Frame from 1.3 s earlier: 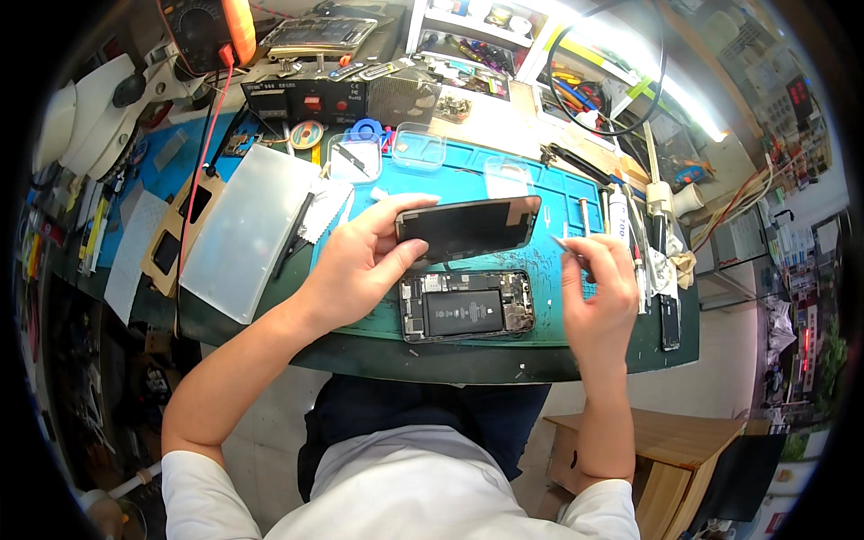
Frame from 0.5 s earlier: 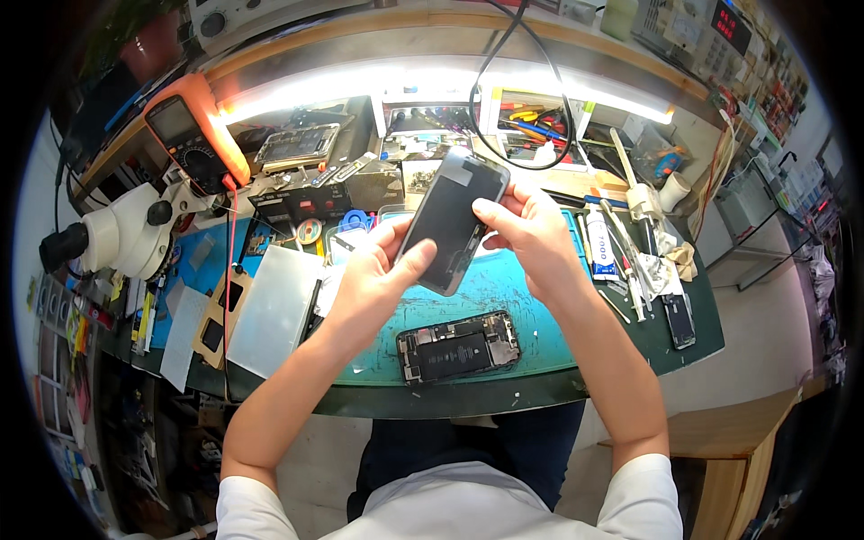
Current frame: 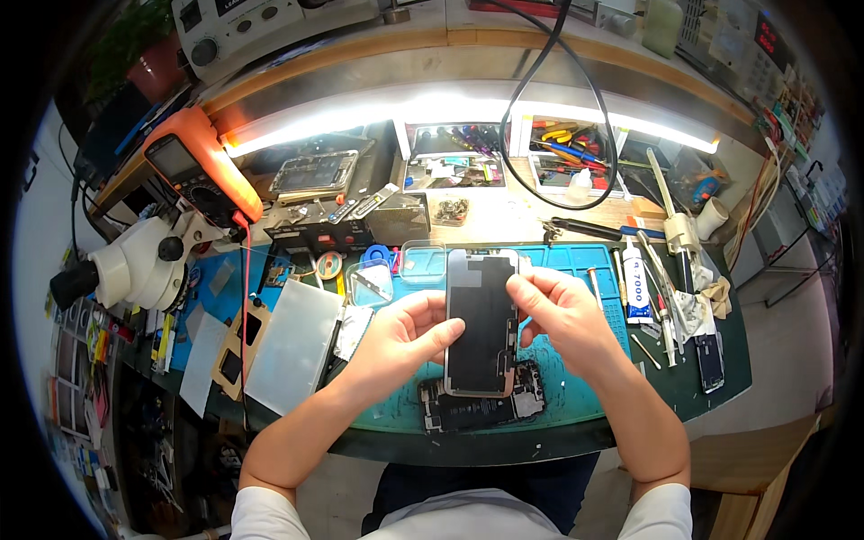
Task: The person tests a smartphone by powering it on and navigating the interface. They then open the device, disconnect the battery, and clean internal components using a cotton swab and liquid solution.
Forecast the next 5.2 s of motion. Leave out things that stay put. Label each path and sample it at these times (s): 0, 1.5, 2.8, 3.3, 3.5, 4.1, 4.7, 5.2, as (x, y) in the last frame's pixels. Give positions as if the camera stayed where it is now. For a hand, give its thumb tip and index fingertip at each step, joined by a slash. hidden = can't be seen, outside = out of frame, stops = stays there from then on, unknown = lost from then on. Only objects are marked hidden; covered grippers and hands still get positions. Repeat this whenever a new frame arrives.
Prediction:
phone screen assembly: (482, 321) (463, 352) (488, 381) (488, 381) (488, 381) (486, 386) (493, 382) (496, 383)
opened phone body with battery: (482, 402) (514, 199) stops
cotton swab: (645, 351) hidden hidden hidden hidden hidden (532, 303) (536, 304)
left hand: (459, 321)/(467, 306) (451, 328)/(465, 307) outside outside outside (408, 430)/(409, 414) (413, 433)/(413, 412) (418, 436)/(424, 422)
right hand: (508, 289)/(494, 292) (512, 228)/(539, 186) (658, 339)/(662, 337) (623, 367)/(628, 360) (614, 361)/(624, 361) (531, 403)/(529, 349) (527, 410)/(532, 344) (541, 390)/(549, 345)

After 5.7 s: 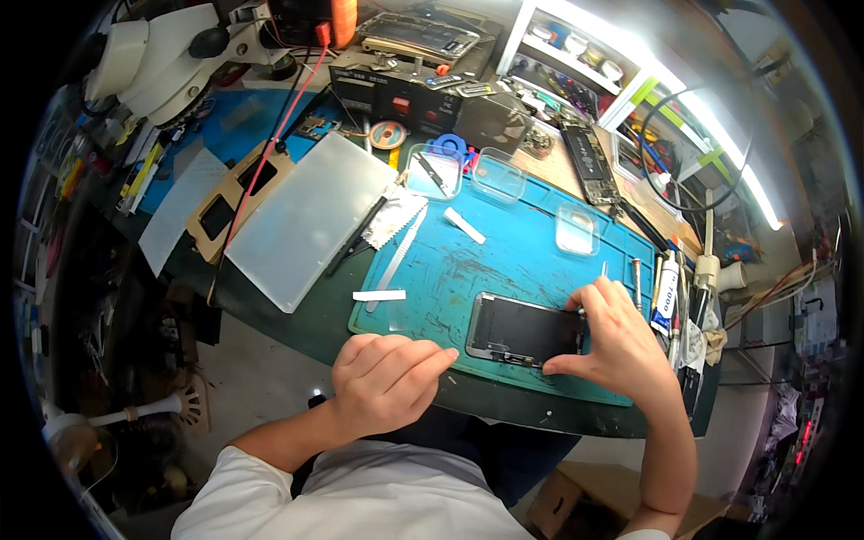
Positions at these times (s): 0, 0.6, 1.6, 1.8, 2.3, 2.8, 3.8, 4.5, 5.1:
phone screen assembly: (528, 333) (545, 340) (521, 307) stops
cotton swab: (603, 273) hidden (678, 304) (678, 302) (668, 320) (635, 305) (567, 301) stops
small translucent squeeze bottle: (655, 184) (655, 184) (655, 184) (655, 184) (613, 207) (538, 246) (527, 277) stops
left hand: (426, 363)/(450, 353) (429, 360)/(448, 354) (587, 225)/(595, 187) (622, 200)/(623, 159) (658, 204)/(661, 172) (544, 271)/(555, 218) (497, 287)/(540, 259) stops
right hand: (552, 368)/(579, 311) (574, 340)/(576, 339) (679, 298)/(667, 290) (694, 305)/(678, 290) (671, 318)/(660, 305) (627, 316)/(625, 298) (573, 306)/(576, 304) stops

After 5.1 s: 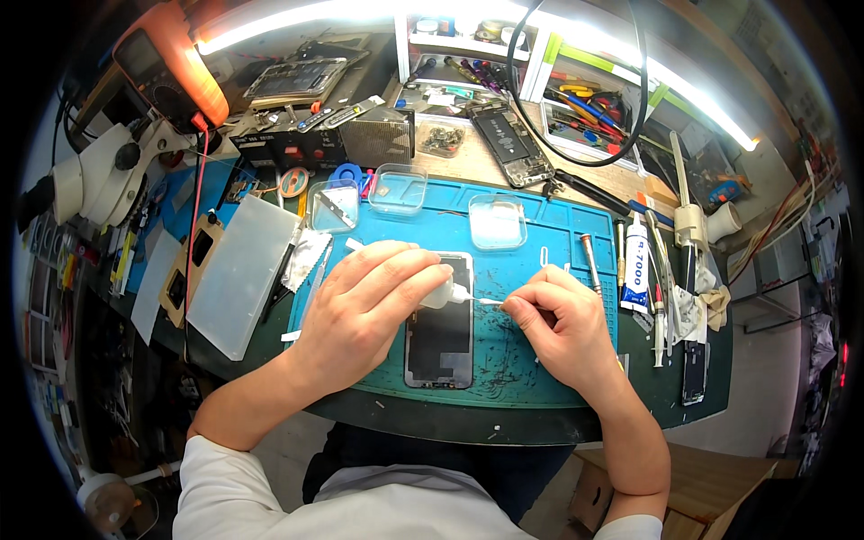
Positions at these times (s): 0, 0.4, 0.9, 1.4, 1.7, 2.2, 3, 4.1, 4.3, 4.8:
cotton swab: (499, 304) (497, 305) (497, 304) (532, 266) (506, 272) (505, 260) (492, 264) (492, 287) stops
small translucent squeeze bottle: (435, 292) (435, 291) (435, 290) (367, 224) (378, 221) stops
left hand: (410, 302)/(440, 270) (409, 302)/(441, 270) (405, 304)/(441, 268) (376, 243)/(367, 197) (384, 242)/(368, 181) (400, 528)/(415, 526) (454, 422)/(448, 364) stops
right hand: (509, 306)/(513, 307) (508, 306)/(514, 310) (507, 305)/(515, 310) (541, 272)/(527, 284) (516, 277)/(510, 275) (517, 265)/(516, 258) (510, 272)/(504, 261) (510, 287)/(506, 277) stops

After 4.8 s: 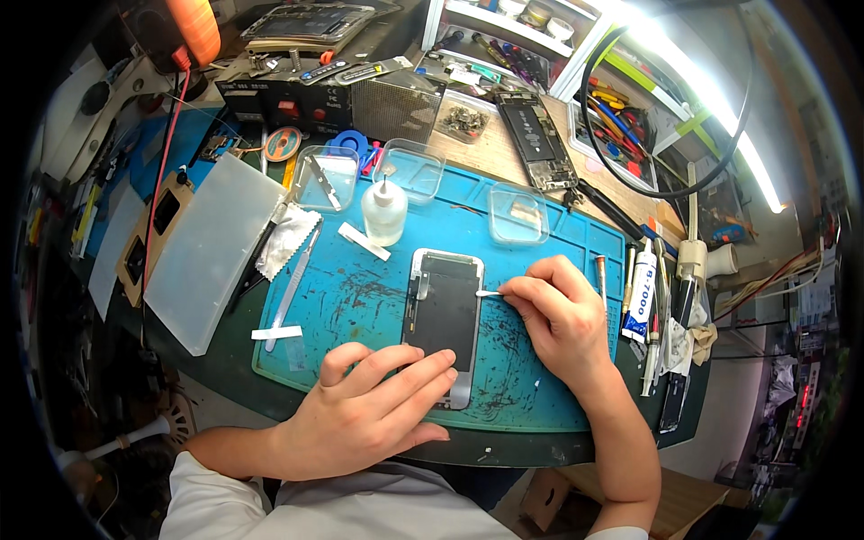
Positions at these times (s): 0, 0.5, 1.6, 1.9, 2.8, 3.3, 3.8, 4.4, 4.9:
cotton swab: (495, 293) (496, 299) (493, 324) (493, 325) (494, 335) (498, 331) (494, 338) (492, 345) (488, 366)
right hand: (514, 298)/(514, 291) (516, 303)/(513, 294) (517, 322)/(512, 312) (516, 320)/(512, 313) (516, 332)/(513, 325) (515, 337)/(515, 328) (513, 343)/(511, 337) (512, 349)/(508, 342) (514, 361)/(504, 353)

